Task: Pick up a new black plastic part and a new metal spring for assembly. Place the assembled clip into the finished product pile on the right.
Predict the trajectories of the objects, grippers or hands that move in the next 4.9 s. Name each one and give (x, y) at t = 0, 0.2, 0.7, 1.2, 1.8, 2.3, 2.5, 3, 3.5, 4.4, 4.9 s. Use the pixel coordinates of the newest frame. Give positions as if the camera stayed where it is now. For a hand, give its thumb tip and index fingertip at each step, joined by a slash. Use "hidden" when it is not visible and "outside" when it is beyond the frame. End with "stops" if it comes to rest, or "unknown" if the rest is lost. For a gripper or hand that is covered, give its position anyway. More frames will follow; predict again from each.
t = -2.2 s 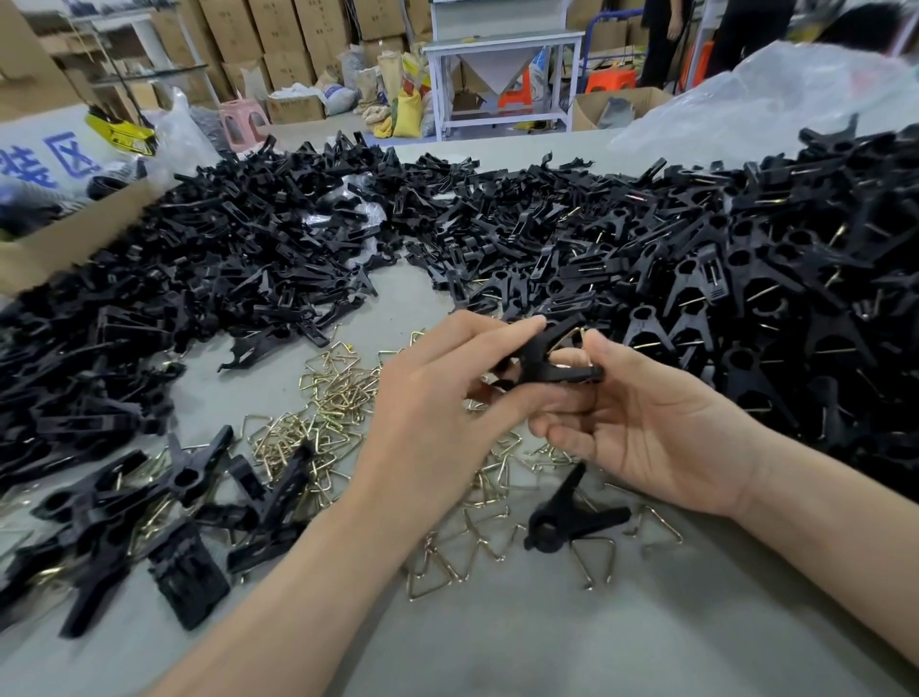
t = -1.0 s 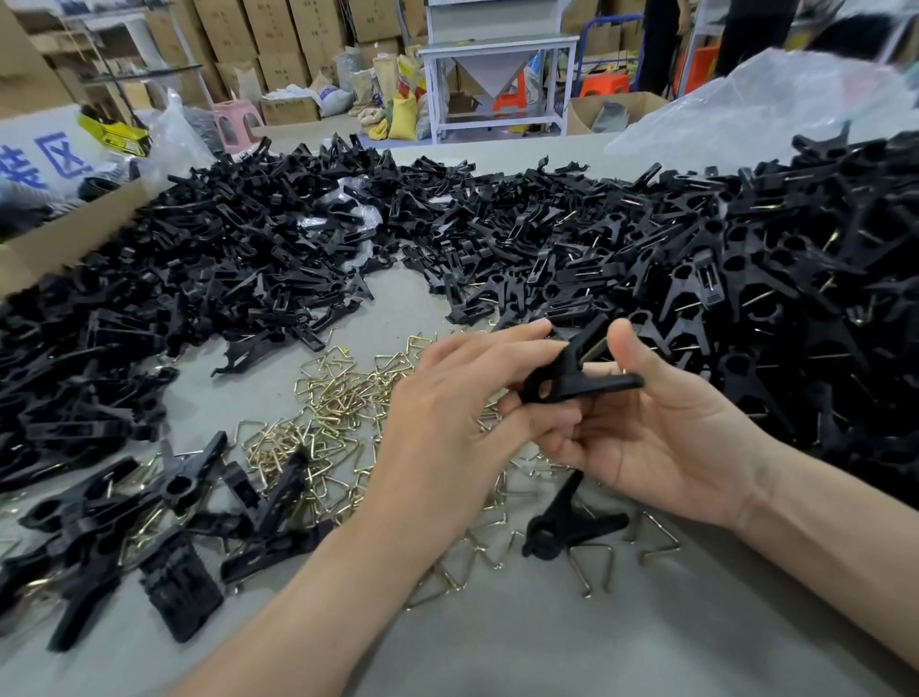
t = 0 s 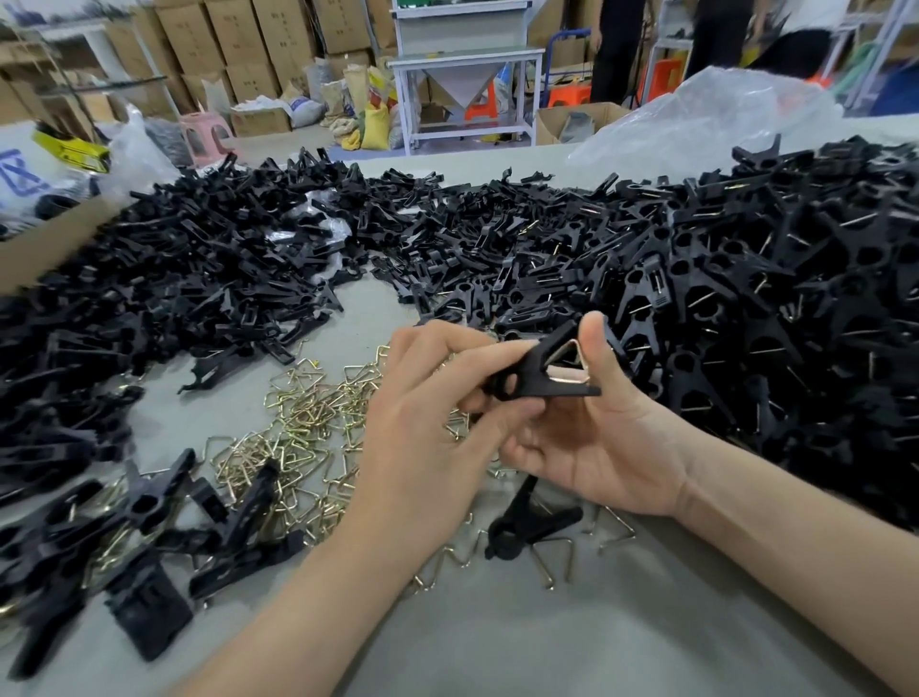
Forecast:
black plastic clip: (537, 371) (531, 369) (522, 385) (499, 382) (419, 317) (366, 296) (378, 297) (503, 376) (524, 393) (543, 398) (545, 405)
brass wire spring: (570, 359) (560, 359) (541, 373) hidden hidden hidden hidden hidden hidden hidden hidden
brass wire spring: hidden hidden hidden hidden hidden hidden (424, 364) (564, 364) (556, 389) (574, 387) (570, 406)
left hand: (530, 392)/(527, 329) (524, 390)/(520, 327) (544, 398)/(524, 322) (519, 391)/(506, 338) (436, 334)/(423, 288) (388, 315)/(375, 285) (397, 320)/(384, 287) (494, 391)/(516, 338) (515, 405)/(532, 352) (545, 417)/(556, 361) (548, 427)/(569, 377)
right hand: (599, 298)/(469, 367) (586, 320)/(473, 378) (550, 352)/(461, 396) (516, 369)/(490, 392) (499, 393)/(520, 420) (442, 393)/(399, 384) (447, 408)/(436, 415) (579, 374)/(569, 365) (547, 395)/(552, 395) (572, 372)/(530, 384) (588, 378)/(510, 393)

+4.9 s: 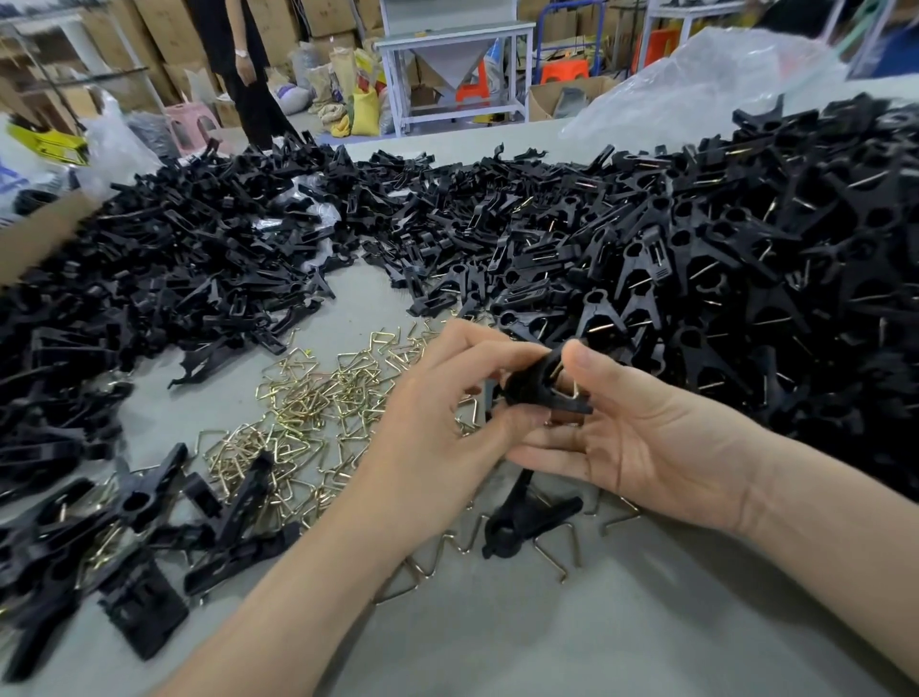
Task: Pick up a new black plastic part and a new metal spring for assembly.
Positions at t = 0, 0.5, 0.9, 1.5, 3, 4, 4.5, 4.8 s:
black plastic clip: (540, 385) (532, 390) (530, 381) (526, 370) (528, 381) (520, 376) (538, 366) (529, 357)
brass wire spring: (566, 385) (556, 396) (560, 379) (560, 365) (560, 374) (541, 366) (595, 356) (580, 345)
left hand: (545, 408)/(565, 355) (580, 424)/(572, 337) (573, 400)/(569, 329) (548, 386)/(547, 326) (551, 390)/(538, 322) (541, 389)/(527, 319) (532, 393)/(541, 338) (518, 380)/(531, 342)
right hand: (583, 354)/(503, 374) (557, 359)/(495, 425) (565, 337)/(475, 400) (573, 328)/(489, 390) (551, 347)/(500, 390) (555, 370)/(529, 384) (574, 334)/(596, 374) (586, 315)/(588, 361)

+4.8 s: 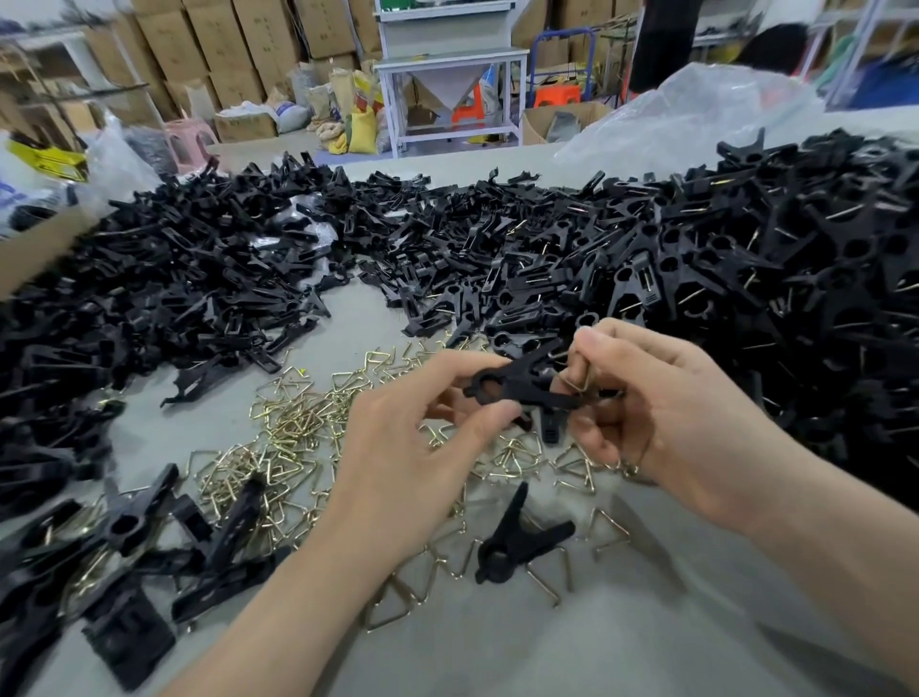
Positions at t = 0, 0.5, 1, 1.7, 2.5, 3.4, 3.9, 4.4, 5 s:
black plastic clip: (523, 382) (499, 369) (507, 375) (521, 386) (530, 388) (536, 396) (534, 401) (529, 392) (528, 393)
brass wire spring: (573, 371) (543, 354) (530, 377) (541, 386) (575, 370) (575, 385) (576, 390) (573, 381) (569, 383)
left hand: (511, 404)/(525, 367) (495, 392)/(516, 364) (490, 392)/(519, 363) (506, 400)/(533, 354) (513, 405)/(542, 356) (528, 417)/(531, 373) (526, 426)/(535, 378) (521, 415)/(527, 363) (518, 415)/(531, 361)
right hand: (578, 342)/(581, 386) (546, 390)/(544, 358) (538, 405)/(523, 382) (555, 397)/(541, 380) (581, 373)/(600, 362) (567, 361)/(602, 362) (578, 373)/(602, 365) (574, 360)/(566, 379) (564, 367)/(557, 404)

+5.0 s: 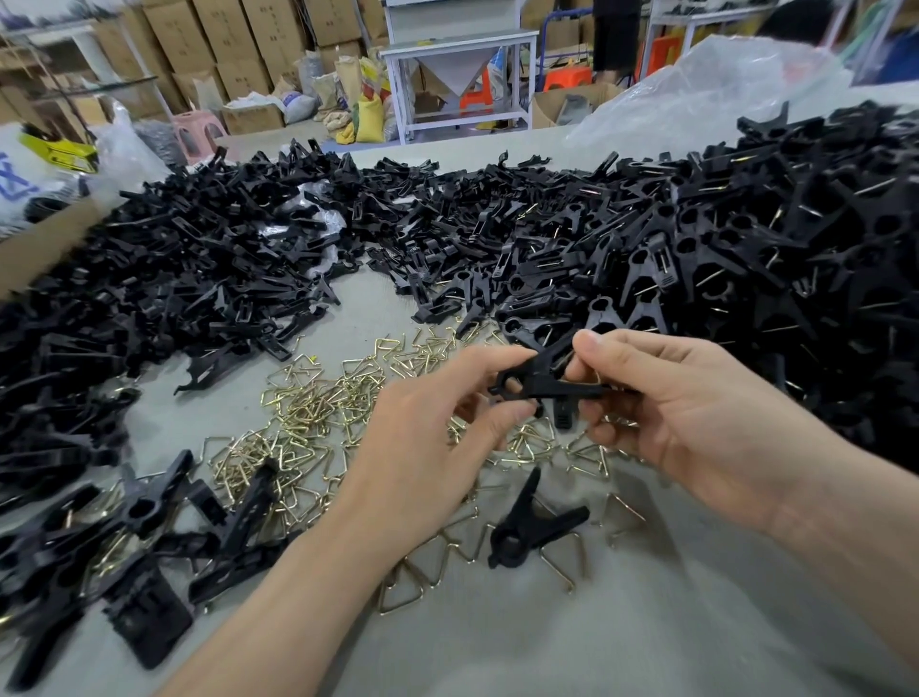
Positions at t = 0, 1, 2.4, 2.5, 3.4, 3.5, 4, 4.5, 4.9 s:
black plastic clip: (540, 377) (561, 402) (565, 397) (564, 397) (551, 400) (555, 398) (543, 396) (560, 365) (543, 360)
brass wire spring: (582, 365) hidden (587, 393) (587, 393) (573, 383) (572, 382) (564, 376) (591, 334) (577, 333)
left hand: (529, 399)/(543, 344) (559, 408)/(555, 378) (558, 408)/(560, 373) (556, 409)/(563, 376) (596, 418)/(594, 371) (604, 417)/(602, 371) (575, 411)/(582, 346) (551, 394)/(540, 335) (533, 382)/(533, 330)
right hand: (577, 350)/(569, 387) (545, 375)/(492, 414) (572, 367)/(523, 386) (586, 362)/(519, 391) (576, 367)/(510, 412) (573, 371)/(514, 424) (560, 362)/(512, 377) (617, 323)/(526, 355) (591, 328)/(538, 358)

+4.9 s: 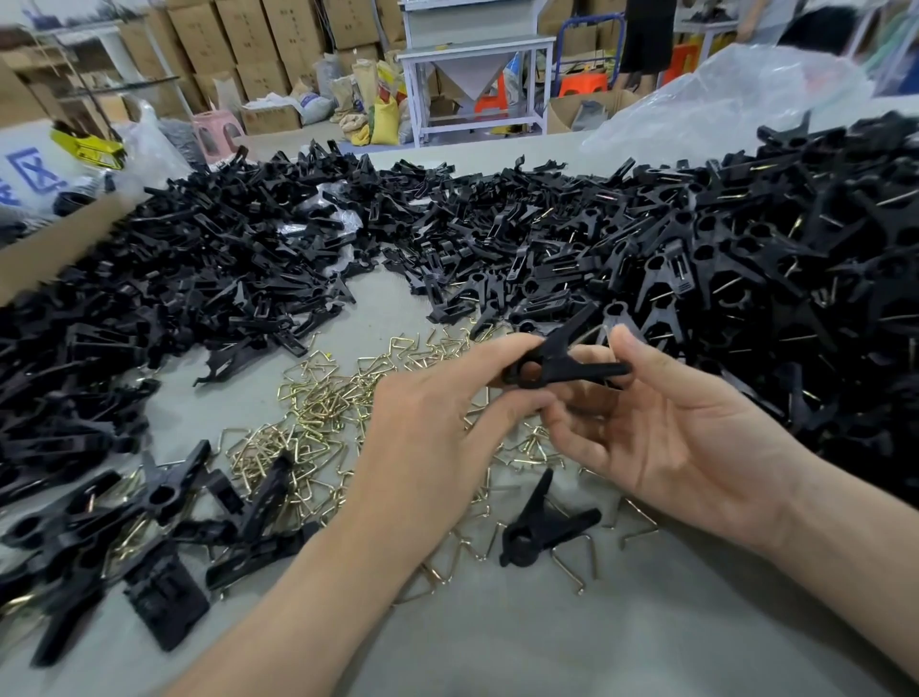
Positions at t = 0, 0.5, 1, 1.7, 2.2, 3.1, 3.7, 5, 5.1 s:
black plastic clip: (560, 361) (551, 368) (542, 371) (545, 385) (554, 390) (562, 416) (574, 406) stops
brass wire spring: (595, 335) (624, 327) (589, 367) (578, 373) (584, 372) (584, 402) (600, 382) (570, 398) (570, 399)
left hand: (549, 382)/(550, 332) (533, 394)/(542, 346) (537, 395)/(550, 356) (559, 407)/(548, 387) (546, 422)/(540, 398) (557, 450)/(554, 423) (577, 440)/(577, 400) (557, 431)/(581, 416) (561, 430)/(582, 417)
right hand: (609, 330)/(555, 360) (631, 326)/(641, 348) (596, 354)/(599, 381) (575, 358)/(598, 385) (573, 363)/(599, 400) (581, 387)/(606, 400) (611, 368)/(563, 408) (585, 379)/(523, 390) (584, 376)/(519, 386)

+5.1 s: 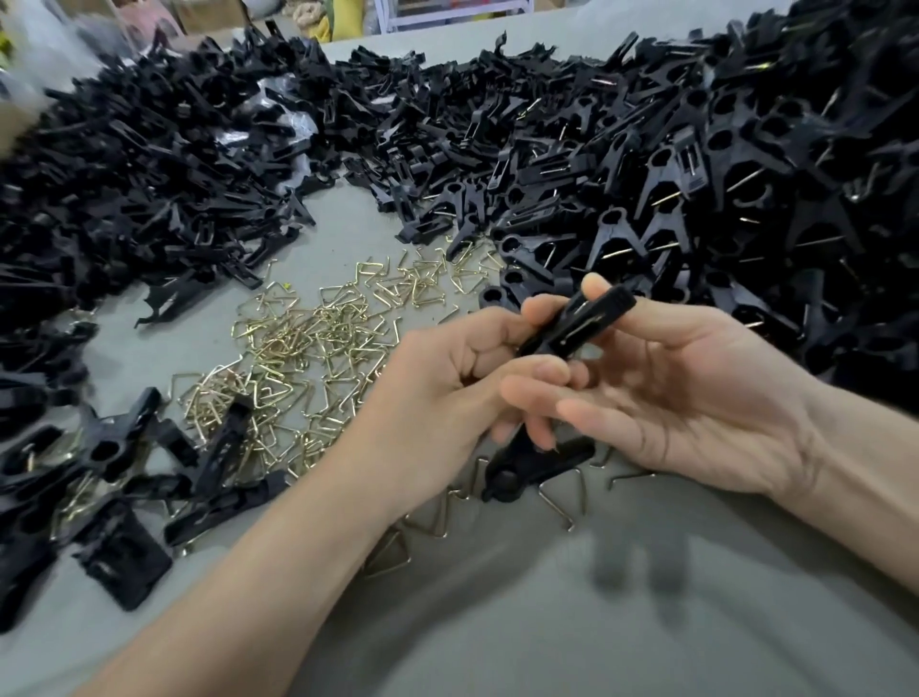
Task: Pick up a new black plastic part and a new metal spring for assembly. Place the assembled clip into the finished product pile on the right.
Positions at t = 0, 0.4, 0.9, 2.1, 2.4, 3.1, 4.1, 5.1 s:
black plastic clip: (574, 325) (571, 354) (570, 321) (560, 338) (551, 340) (534, 328) (386, 284) (357, 207)
brass wire spring: (577, 320) (579, 366) (600, 304) (586, 321) (577, 339) (556, 316) (544, 337) (584, 277)
left hand: (563, 358)/(587, 342) (557, 356)/(614, 326) (550, 335)/(552, 287) (579, 346)/(598, 299) (569, 347)/(575, 299) (554, 350)/(542, 297) (386, 288)/(366, 277) (403, 222)/(397, 155)
right hand: (597, 289)/(512, 308) (571, 354)/(474, 354) (624, 278)/(498, 341) (615, 296)/(516, 347) (556, 306)/(500, 347) (567, 327)/(546, 349) (539, 346)/(540, 357) (578, 293)/(539, 310)

